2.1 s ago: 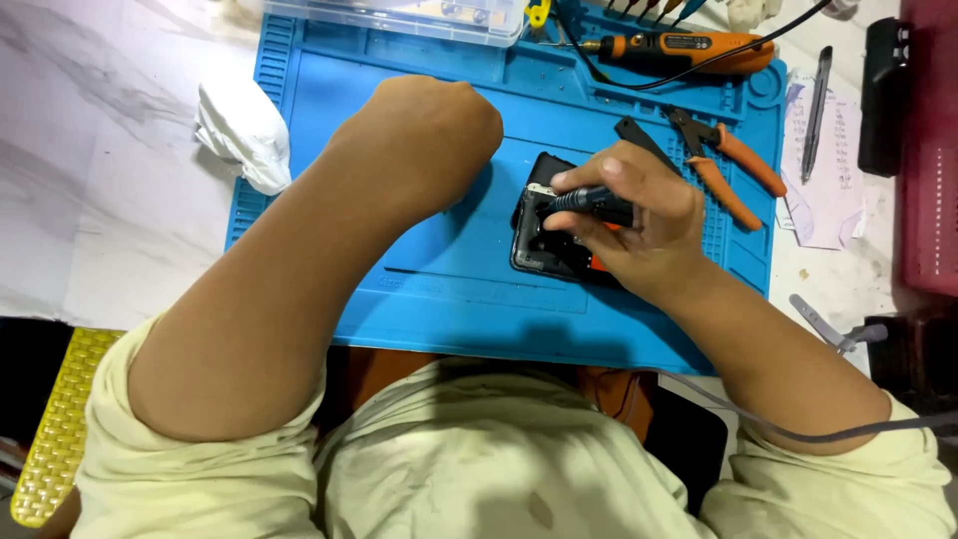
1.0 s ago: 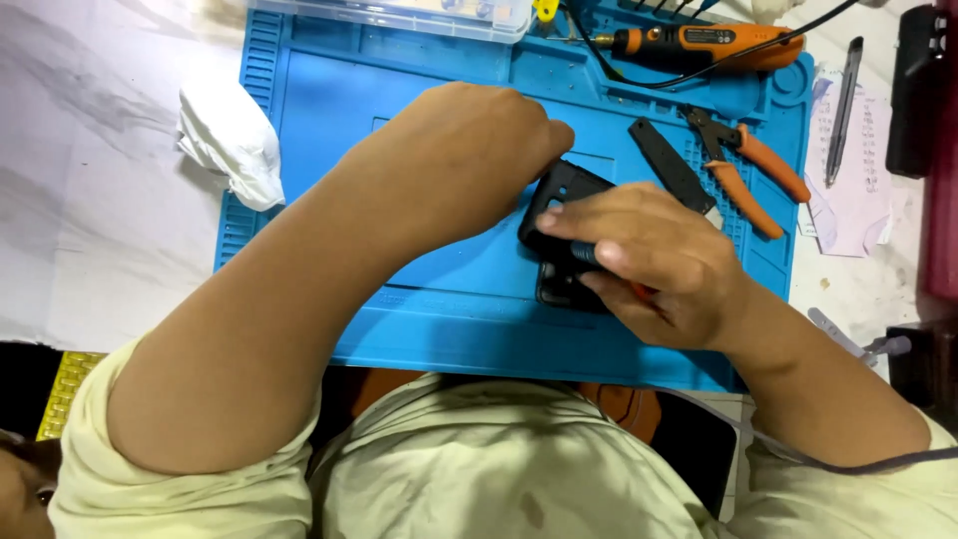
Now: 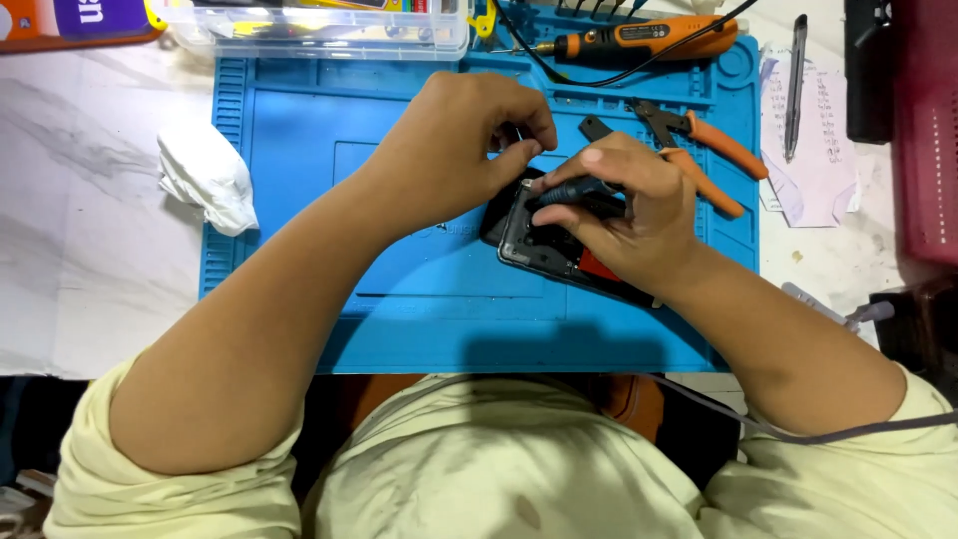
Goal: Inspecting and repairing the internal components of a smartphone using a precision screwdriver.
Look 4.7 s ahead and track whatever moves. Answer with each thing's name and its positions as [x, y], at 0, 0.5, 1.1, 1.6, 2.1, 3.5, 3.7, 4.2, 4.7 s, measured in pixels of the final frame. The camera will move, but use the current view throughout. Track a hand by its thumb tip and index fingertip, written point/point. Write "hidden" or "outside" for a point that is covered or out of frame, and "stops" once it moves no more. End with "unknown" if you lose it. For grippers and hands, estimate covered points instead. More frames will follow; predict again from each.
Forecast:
dark gray precision screwdriver: [581, 195] [584, 187] [692, 188] [732, 187] [739, 187] [742, 204] [746, 208] [737, 207] [722, 202]
left hand: [532, 143]/[545, 151] [538, 145]/[545, 156] [567, 137]/[566, 139] [579, 137]/[588, 127] [589, 151]/[592, 137] [596, 141]/[598, 131] [597, 142]/[599, 128] [593, 140]/[597, 130] [589, 145]/[595, 133]
right hand: [535, 215]/[591, 160] [548, 206]/[598, 155] [647, 194]/[782, 176] [691, 185]/[848, 198] [699, 193]/[869, 201] [708, 201]/[872, 235] [714, 205]/[883, 241] [708, 201]/[875, 236] [710, 213]/[849, 239]

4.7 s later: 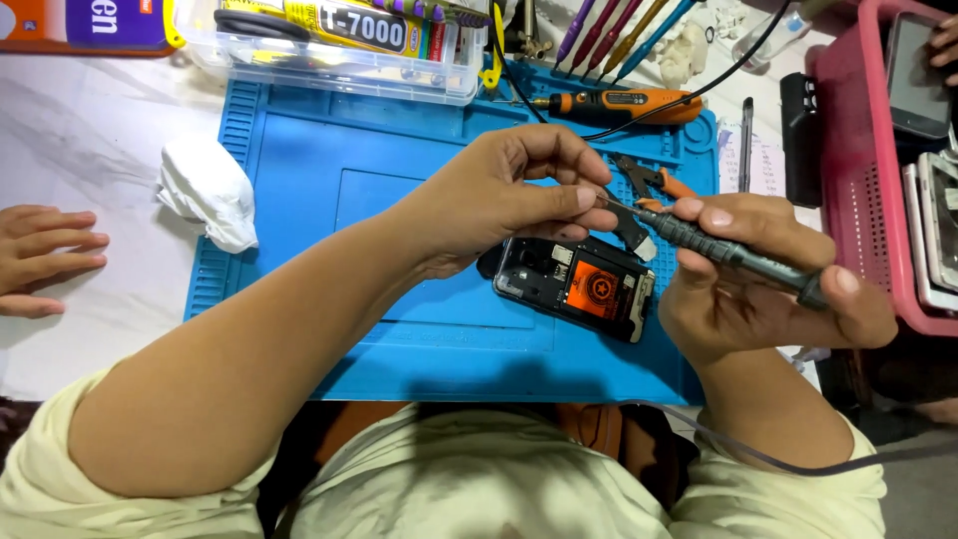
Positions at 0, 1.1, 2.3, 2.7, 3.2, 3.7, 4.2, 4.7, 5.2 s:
dark gray precision screwdriver: [718, 250] [617, 215] [552, 265] [540, 283] [537, 284] [536, 290] [533, 289] [546, 279] [546, 291]
opened black smartphone with orange battery: [575, 283] [568, 281] [554, 275] stops
left hand: [599, 194]/[602, 184] [508, 252]/[514, 220] [502, 267]/[508, 220] [497, 269]/[512, 218] [425, 213]/[443, 239] [391, 243]/[395, 244] [393, 235]/[399, 247] [390, 245]/[411, 252] [409, 237]/[417, 255]
right hand: [706, 259]/[825, 286] [602, 231]/[644, 172] [541, 282]/[576, 230] [531, 293]/[556, 261] [546, 295]/[551, 276] [532, 307]/[556, 284] [546, 297]/[543, 281] [547, 291]/[551, 255] [540, 301]/[550, 272]

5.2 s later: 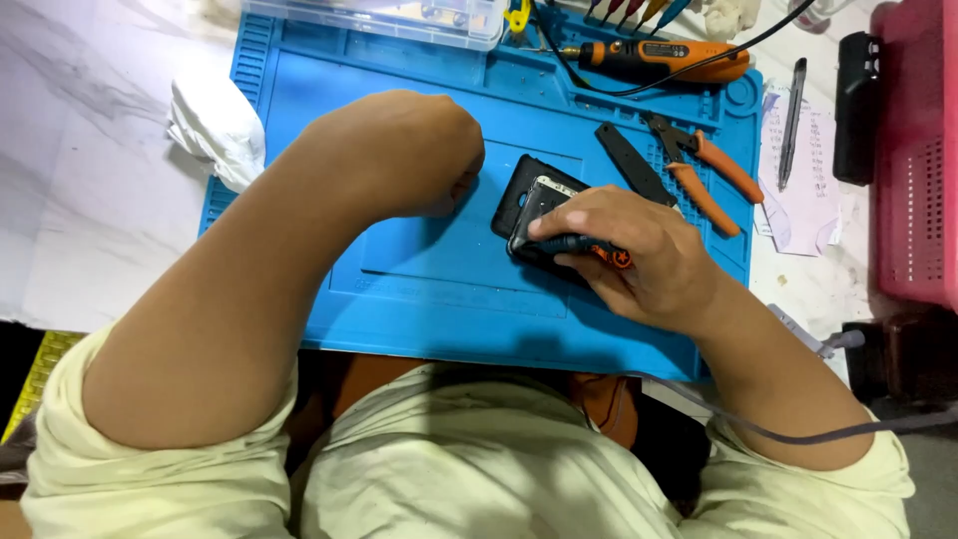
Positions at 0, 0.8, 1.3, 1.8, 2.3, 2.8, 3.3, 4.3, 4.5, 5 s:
dark gray precision screwdriver: [566, 244] [563, 237] [553, 249] [691, 183] [745, 180] [741, 182] [743, 185] [742, 172] [705, 163] [643, 185]
opened black smartphone with orange battery: [578, 235] [576, 234] [573, 233] [594, 249] stops
left hand: [424, 187]/[431, 206] [505, 192]/[503, 187] [505, 166]/[518, 164] [520, 170]/[546, 172] [582, 158]/[595, 158] [583, 152]/[595, 155] [586, 164]/[597, 159] [593, 182]/[616, 152] [588, 172]/[604, 139] [543, 182]/[562, 160]
right hand: [558, 257]/[571, 221] [552, 253]/[572, 210] [544, 258]/[565, 239] [628, 192]/[749, 152] [678, 184]/[842, 150] [674, 190]/[836, 158] [671, 189]/[841, 161] [669, 183]/[827, 133] [642, 182]/[758, 113] [598, 215]/[642, 140]

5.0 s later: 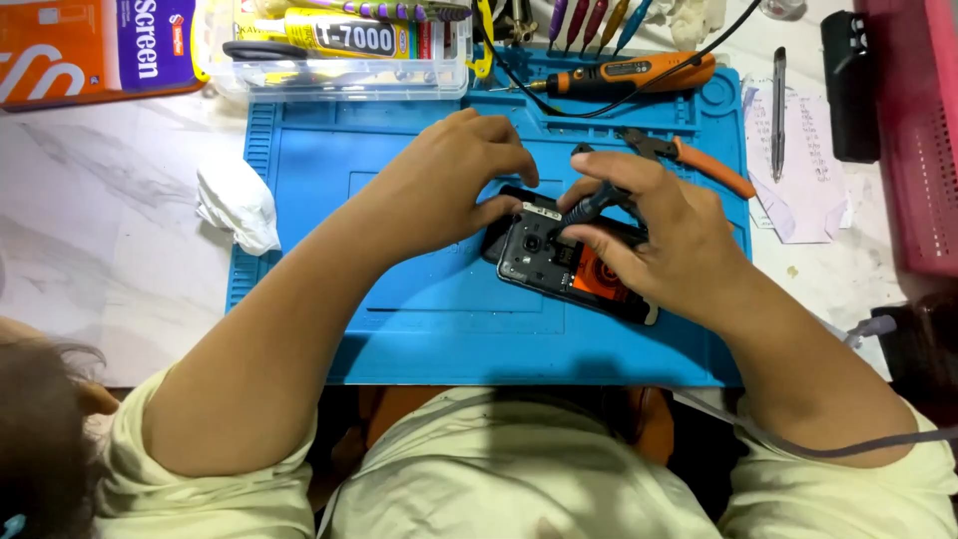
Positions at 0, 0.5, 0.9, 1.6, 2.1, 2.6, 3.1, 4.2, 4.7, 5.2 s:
dark gray precision screwdriver: [596, 202] [582, 208] [579, 209] [574, 240] [583, 220] [575, 235] [580, 229] [582, 231] [591, 226] [579, 228]
left hand: [518, 208]/[533, 185] [515, 208]/[529, 184] [519, 210]/[531, 185] [468, 186]/[475, 197] [401, 235]/[428, 250] [410, 234]/[428, 243] [429, 225]/[436, 228] [508, 228]/[528, 222] [513, 223]/[527, 223] [521, 233]/[532, 228]
right hand: [565, 233]/[581, 163] [558, 239]/[566, 169] [570, 235]/[563, 169] [578, 240]/[562, 212] [564, 246]/[564, 183] [580, 250]/[558, 207] [563, 254]/[560, 201] [593, 248]/[562, 207] [566, 249]/[571, 205] [553, 233]/[568, 214]

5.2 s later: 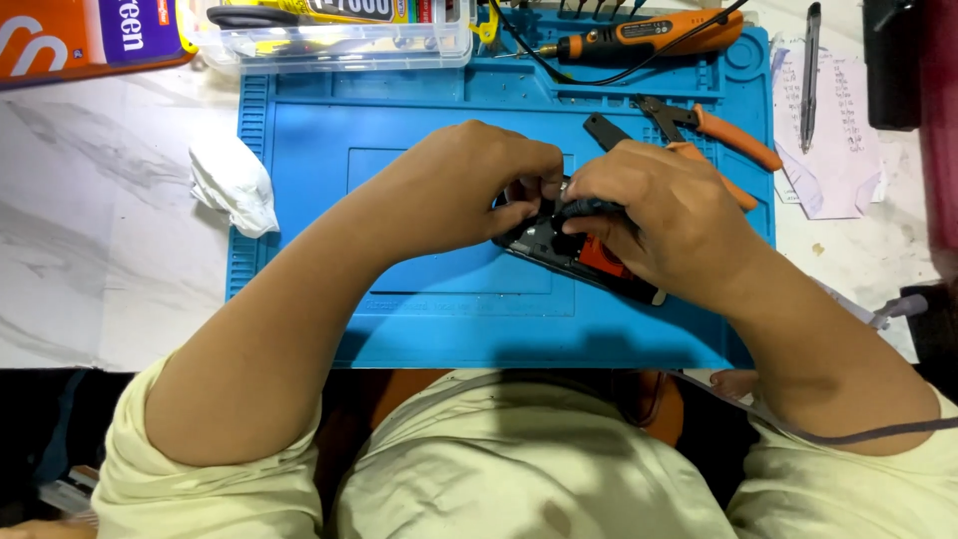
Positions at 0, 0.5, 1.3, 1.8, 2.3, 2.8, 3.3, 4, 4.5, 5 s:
dark gray precision screwdriver: [590, 207] [671, 163] [753, 162] [764, 130] [753, 135] [749, 140] [755, 144] [736, 136] [733, 133] [608, 193]
left hand: [528, 212]/[539, 206] [551, 174]/[562, 161] [585, 131]/[588, 119] [572, 139]/[568, 125] [570, 136]/[576, 126] [579, 146]/[583, 132] [579, 151]/[583, 137] [576, 143]/[580, 135] [576, 149]/[577, 108] [545, 129]/[548, 124]
right hand: [562, 212]/[579, 191] [626, 178]/[728, 121] [754, 175]/[769, 143] [738, 139]/[908, 63] [715, 143]/[860, 78] [704, 154]/[858, 85] [704, 154]/[862, 90] [697, 148]/[839, 83] [692, 150]/[831, 74] [584, 216]/[609, 151]

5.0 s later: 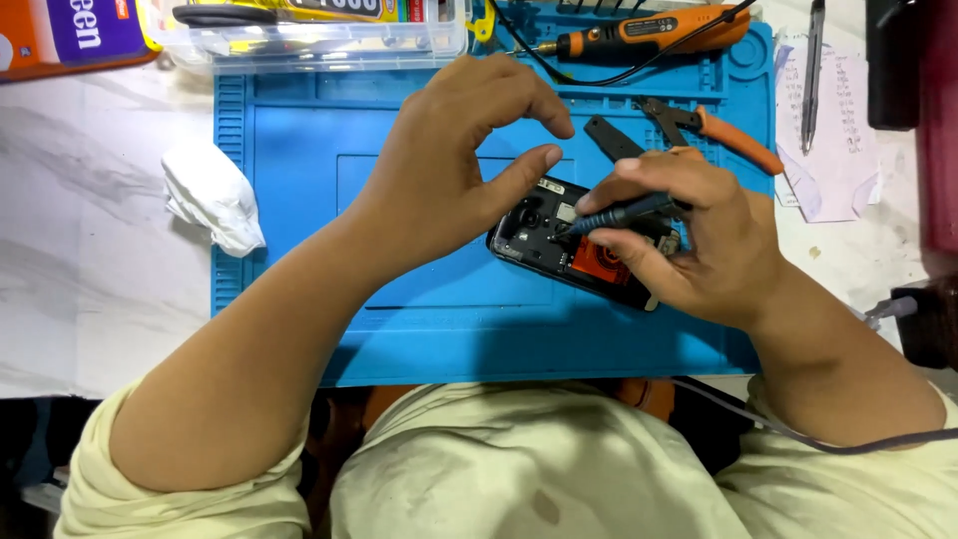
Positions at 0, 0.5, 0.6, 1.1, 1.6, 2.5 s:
dark gray precision screwdriver: [621, 214] [609, 223] [612, 217] [622, 203] [641, 193] [669, 186]
left hand: [557, 147]/[559, 141] [552, 154]/[560, 149] [556, 159]/[562, 150] [559, 156]/[567, 149] [555, 159]/[559, 146] [514, 136]/[521, 127]
right hand: [594, 235]/[625, 174] [583, 245]/[603, 185] [585, 240]/[608, 176] [595, 226]/[615, 163] [607, 209]/[635, 142] [635, 196]/[688, 134]

